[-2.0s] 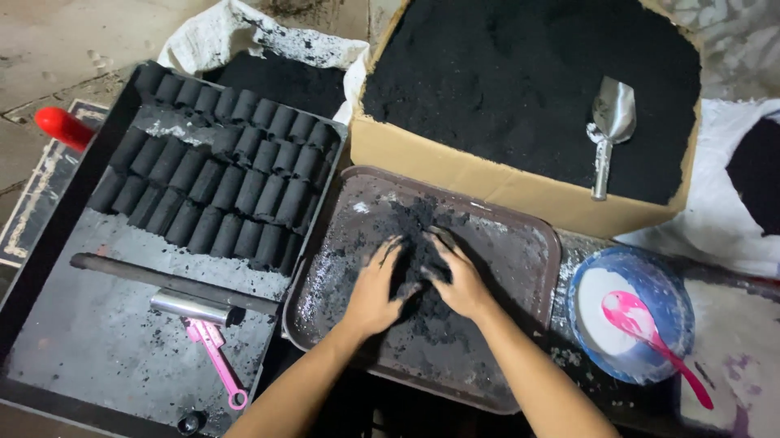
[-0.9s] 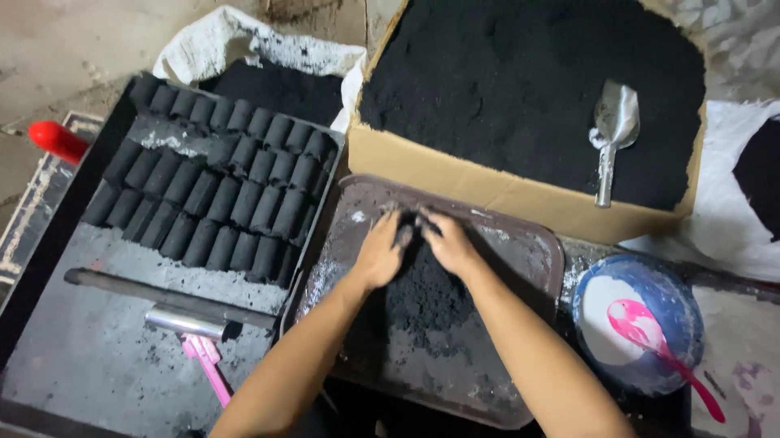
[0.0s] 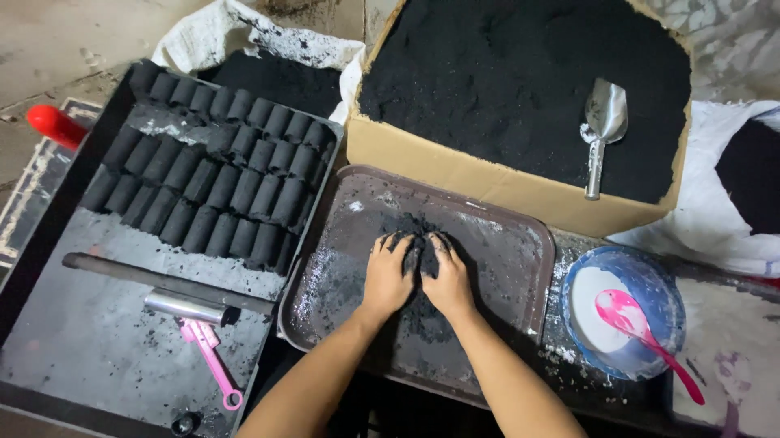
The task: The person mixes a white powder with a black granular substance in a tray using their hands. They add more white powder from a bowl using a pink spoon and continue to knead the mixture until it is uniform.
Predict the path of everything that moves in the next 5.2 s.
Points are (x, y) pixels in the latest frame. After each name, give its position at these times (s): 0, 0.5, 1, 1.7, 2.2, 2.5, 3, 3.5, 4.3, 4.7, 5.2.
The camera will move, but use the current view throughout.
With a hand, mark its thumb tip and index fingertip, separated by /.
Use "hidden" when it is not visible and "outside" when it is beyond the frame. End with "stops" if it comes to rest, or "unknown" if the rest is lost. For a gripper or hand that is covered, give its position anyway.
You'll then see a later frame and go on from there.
damp black charcoal mixture: (418, 263) (418, 260) (433, 256) (442, 267) (442, 278) (437, 276) (443, 272) (437, 280) (431, 277) (425, 277) (419, 279)
left hand: (414, 254)/(415, 238) (417, 255)/(419, 244) (433, 247)/(440, 241) (474, 271)/(463, 274) (405, 228)/(421, 236) (413, 259)/(419, 248) (453, 259)/(454, 243) (410, 249)/(413, 246) (389, 249)/(396, 244) (384, 254)/(395, 249) (385, 259)/(392, 253)
right hand: (425, 269)/(430, 235) (426, 265)/(430, 242) (450, 245)/(445, 235) (459, 241)/(444, 241) (469, 246)/(454, 249) (466, 242)/(457, 246) (456, 230)/(444, 239) (453, 249)/(445, 260) (450, 246)/(436, 249) (455, 242)/(445, 245) (447, 235)/(447, 260)

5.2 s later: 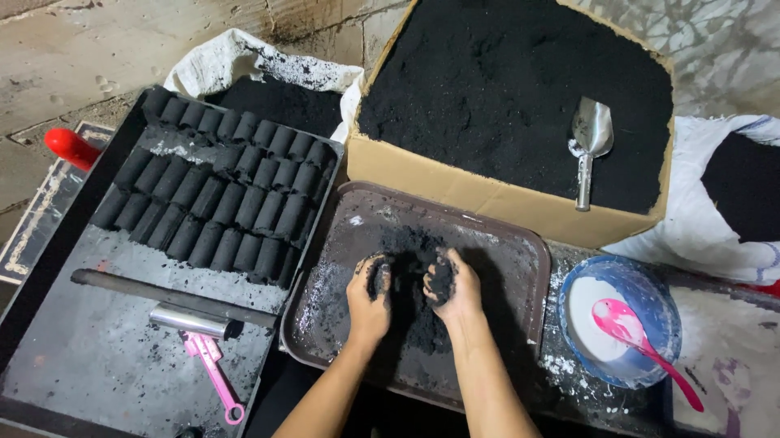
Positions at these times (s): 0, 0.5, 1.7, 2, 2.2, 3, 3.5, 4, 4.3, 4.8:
left hand: (384, 265)/(391, 260) (377, 267)/(385, 262) (375, 269)/(380, 266) (373, 272)/(379, 268) (375, 273)/(379, 267) (376, 277)/(378, 269) (406, 310)/(403, 261) (390, 283)/(405, 254) (393, 275)/(410, 253) (410, 293)/(421, 257)
right hand: (444, 243)/(443, 267) (449, 251)/(433, 257) (457, 250)/(433, 252) (446, 250)/(447, 265) (437, 246)/(447, 268) (433, 273)/(436, 263) (433, 279)/(427, 254) (443, 275)/(443, 266) (460, 272)/(461, 267) (458, 275)/(465, 261)

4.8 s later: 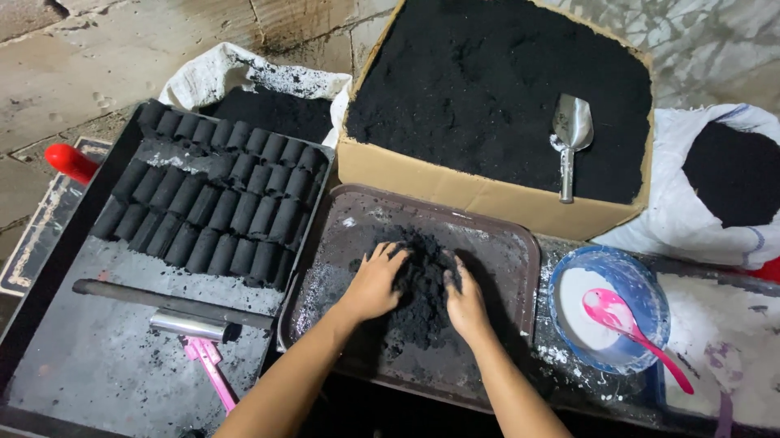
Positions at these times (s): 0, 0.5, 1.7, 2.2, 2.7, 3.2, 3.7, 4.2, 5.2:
damp black charcoal mixture: (419, 282) (410, 281) (406, 274) (404, 281) (406, 278) (410, 279) (412, 280) (405, 282) (401, 280)
left hand: (399, 290)/(409, 255) (391, 324)/(406, 264) (414, 284)/(402, 254) (382, 322)/(400, 281) (380, 315)/(401, 282) (393, 335)/(388, 274) (389, 339)/(379, 275) (406, 315)/(394, 265) (374, 312)/(390, 287)
right hand: (445, 271)/(452, 258) (408, 326)/(417, 275) (418, 294)/(423, 277) (409, 299)/(415, 275) (426, 308)/(415, 281) (429, 329)/(447, 293) (430, 331)/(451, 301) (415, 302)/(427, 283) (419, 315)/(419, 292)

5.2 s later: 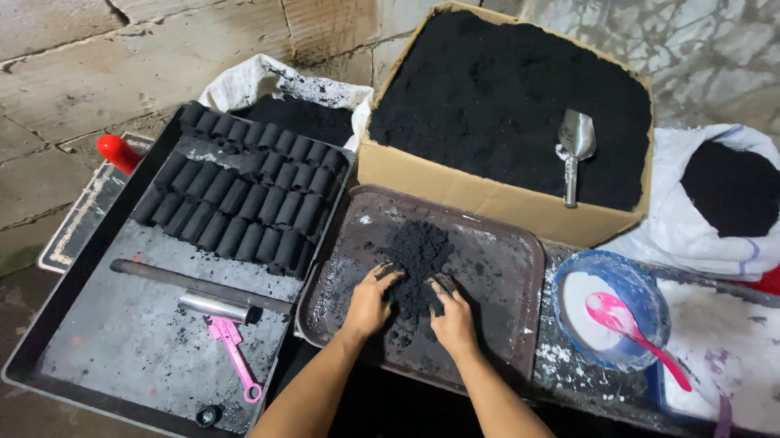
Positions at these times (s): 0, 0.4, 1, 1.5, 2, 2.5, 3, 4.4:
damp black charcoal mixture: (414, 270) (416, 273) (418, 278) (417, 278) (416, 277) (413, 277) (418, 275) (431, 277)
left hand: (389, 298)/(405, 275) (387, 302)/(405, 268) (391, 305)/(404, 270) (389, 302)/(404, 267) (386, 305)/(402, 269) (389, 306)/(402, 270) (399, 328)/(417, 263) (400, 275)/(415, 242)
right hand: (430, 305)/(431, 283) (438, 304)/(438, 282) (432, 285)/(445, 255) (405, 304)/(415, 256) (429, 283)/(429, 255) (409, 309)/(412, 268) (418, 330)/(417, 283) (446, 277)/(455, 257)

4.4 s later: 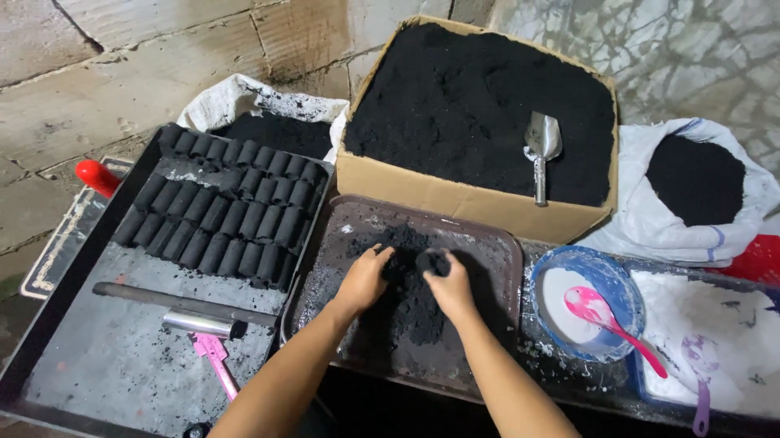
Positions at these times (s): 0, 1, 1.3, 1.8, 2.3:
left hand: (378, 280)/(391, 247) (368, 328)/(385, 266) (391, 299)/(404, 260) (386, 289)/(392, 258) (397, 344)/(389, 282)
right hand: (423, 279)/(432, 259) (418, 325)/(408, 273) (418, 300)/(411, 269) (422, 297)/(427, 267) (410, 351)/(416, 296)

